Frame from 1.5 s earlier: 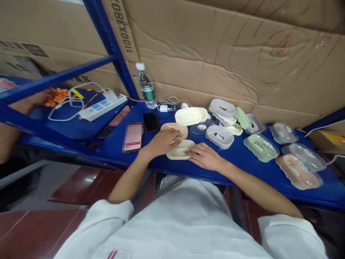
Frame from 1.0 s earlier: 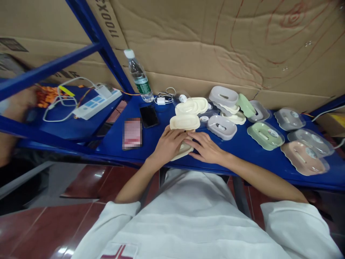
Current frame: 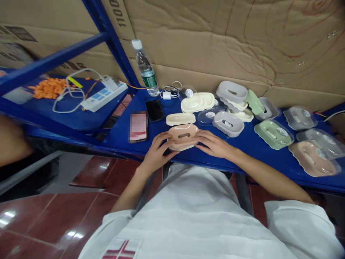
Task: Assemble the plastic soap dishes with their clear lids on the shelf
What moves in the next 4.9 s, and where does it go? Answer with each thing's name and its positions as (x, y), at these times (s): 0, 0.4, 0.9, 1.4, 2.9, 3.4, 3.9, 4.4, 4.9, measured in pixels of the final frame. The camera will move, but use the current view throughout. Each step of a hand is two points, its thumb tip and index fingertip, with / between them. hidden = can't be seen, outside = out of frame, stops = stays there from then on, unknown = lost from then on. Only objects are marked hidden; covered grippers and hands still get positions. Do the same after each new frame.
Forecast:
pink soap dish shell: (183, 135) (183, 138) (181, 144) (174, 141) (196, 140) (194, 137) stops
cream soap dish base: (181, 119) (181, 119) (181, 119) (186, 121) (202, 119) stops
clear lid with sticker: (208, 117) (208, 117) (208, 117) (208, 117) (202, 127) (196, 135) (193, 134) (196, 134) (196, 133)
left hand: (177, 150)/(177, 142) (177, 151)/(175, 145) (177, 153)/(170, 153) (173, 151)/(170, 154) (193, 151)/(197, 147) (192, 146)/(191, 128) stops
right hand: (198, 147)/(189, 140) (196, 148)/(189, 143) (200, 144)/(192, 138) (198, 136)/(189, 128) (203, 135)/(200, 123) (193, 147)/(190, 136) (197, 147)/(187, 140) (195, 146)/(183, 143) (196, 147)/(189, 133)

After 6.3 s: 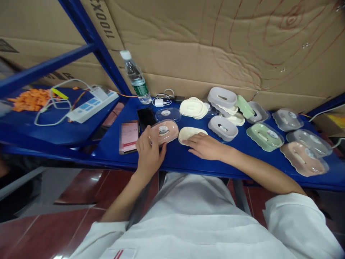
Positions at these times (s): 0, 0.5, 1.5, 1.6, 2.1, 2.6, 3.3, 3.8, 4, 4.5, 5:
cream soap dish base: (192, 135) (189, 148) (189, 148) (189, 149) (191, 153) (190, 159) (188, 157) (187, 155) (187, 156) hidden hidden
cream soap dish base: (192, 108) (191, 106) (190, 123) (187, 125) stops
lavender soap dish shell: (223, 128) (223, 128) (223, 128) (218, 125) (200, 135) (189, 146) (186, 147) (185, 146) (185, 146) (186, 147) (189, 147)
clear lid with sticker: hidden hidden hidden hidden hidden (213, 134) (213, 134) (213, 134) (213, 134) (212, 132) (219, 129)
left hand: (167, 145)/(160, 129) (185, 159)/(191, 157) (186, 160)/(188, 159) (186, 161)/(189, 160) (185, 159)/(188, 143) (184, 158)/(189, 149) (181, 157)/(187, 151) (183, 157)/(187, 150) (184, 158)/(187, 152) (184, 158)/(189, 151) (183, 155)/(183, 148)
right hand: (188, 151)/(183, 144) (185, 116)/(183, 110) (200, 132)/(197, 121) (211, 131)/(212, 120) (201, 149)/(198, 140) (193, 165)/(186, 154) (194, 163)/(186, 155) (195, 157)/(191, 148) (196, 158)/(192, 148) (206, 137)/(209, 129) (215, 138)/(222, 125)

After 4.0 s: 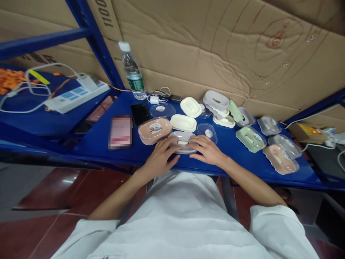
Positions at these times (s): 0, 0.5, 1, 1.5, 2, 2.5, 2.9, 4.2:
lavender soap dish shell: (182, 142) (183, 143) (186, 142) (186, 145) (190, 144) (216, 140) (226, 133) (230, 135)
clear lid with sticker: (207, 133) (206, 131) (213, 130) (187, 142) (190, 141) (218, 138) (227, 131) (232, 132)
left hand: (178, 155)/(182, 149) (178, 155)/(183, 148) (177, 152)/(177, 145) (177, 152)/(178, 138) (177, 153)/(179, 139) (178, 154)/(181, 140) (178, 155)/(183, 146) (179, 158)/(183, 152)
right hand: (190, 156)/(186, 146) (200, 136)/(203, 128) (208, 138)/(215, 126) (192, 157)/(186, 141) (193, 157)/(188, 140) (219, 151)/(217, 136) (223, 140)/(224, 123) (190, 145)/(178, 130)

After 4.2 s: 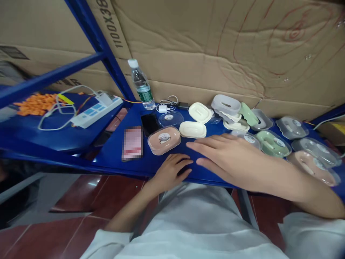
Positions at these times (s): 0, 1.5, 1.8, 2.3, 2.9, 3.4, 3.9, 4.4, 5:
cream soap dish base: (193, 129) (200, 158) (200, 158) (200, 170) hidden hidden hidden hidden hidden
lavender soap dish shell: (226, 104) (225, 102) (212, 136) (200, 159) stops
clear lid with sticker: (170, 119) (170, 119) (170, 119) (170, 119) (170, 119) (170, 119) (170, 119) (170, 119) (183, 124)
left hand: (189, 169)/(193, 162) (191, 170)/(195, 160) (191, 168)/(190, 149) (191, 170)/(194, 152) (191, 170)/(195, 161) stops
right hand: (200, 160)/(186, 143) (227, 109)/(228, 102) (220, 148)/(216, 139) (208, 172)/(202, 164) (207, 175)/(200, 167) (207, 174)/(200, 166) (205, 175)/(200, 169) (192, 132)/(184, 120) (183, 134)/(183, 120)

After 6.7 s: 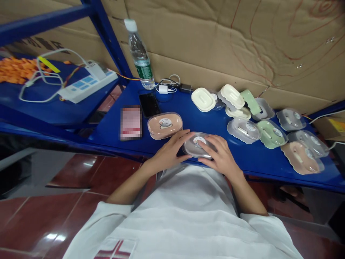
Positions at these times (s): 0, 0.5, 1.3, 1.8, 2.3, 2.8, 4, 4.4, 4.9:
cream soap dish base: (203, 99) (203, 99) (203, 99) (203, 99) (203, 99) (203, 99) (209, 130) (201, 142) (202, 142)
lavender soap dish shell: (199, 146) (199, 146) (200, 143) (186, 124) (185, 118) (183, 118) (174, 118) stops
clear lid with sticker: (199, 142) (200, 141) (200, 138) (184, 120) (183, 114) (182, 113) (173, 113) stops
clear lid with sticker: (217, 101) (217, 101) (217, 101) (217, 101) (217, 101) (217, 101) (217, 101) (209, 102) (204, 116)
left hand: (191, 156)/(194, 133) (192, 155)/(195, 135) (186, 145)/(186, 123) (181, 135)/(181, 123) (179, 127)/(178, 115) (175, 126)/(173, 115) (201, 153)/(209, 143) (201, 156)/(205, 151) (195, 151)/(198, 152)
right hand: (199, 159)/(197, 142) (200, 158)/(199, 140) (202, 155)/(202, 139) (207, 149)/(205, 136) (204, 151)/(200, 142) (203, 152)/(198, 145) (213, 127)/(208, 125) (210, 115)/(208, 101) (206, 127)/(202, 117)

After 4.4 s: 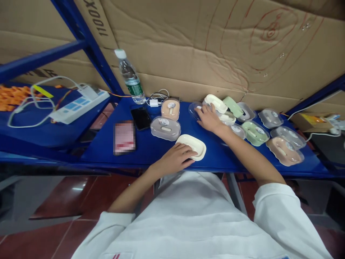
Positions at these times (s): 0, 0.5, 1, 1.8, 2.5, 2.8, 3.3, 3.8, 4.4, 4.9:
cream soap dish base: (191, 147) (191, 147) (192, 147) (193, 146) (192, 146) (193, 146) (195, 147) (194, 160) hidden hidden
green soap dish shell: (233, 106) (233, 106) (233, 106) (233, 106) (226, 108) (227, 109) (217, 119) (192, 147) (187, 145) (186, 147)
clear lid with sticker: (197, 110) (193, 123) (195, 128) (193, 127) (195, 125) (195, 125) (195, 125) (195, 125) (193, 123) (188, 140)
left hand: (194, 160)/(197, 156) (188, 157)/(191, 157) (184, 156)/(190, 154) (188, 155)/(190, 155) (188, 155)/(189, 154) (188, 155)/(191, 153) (188, 155)/(192, 142) (188, 163)/(192, 152) (185, 156)/(187, 152) (185, 154)/(190, 143)
right hand: (199, 121)/(196, 110) (196, 133)/(192, 124) (203, 122)/(203, 115) (195, 135)/(196, 123) (224, 112)/(228, 106) (231, 115)/(231, 112) (228, 131)/(225, 126) (202, 162)/(198, 152) (197, 130)/(195, 123) (198, 143)/(192, 137)

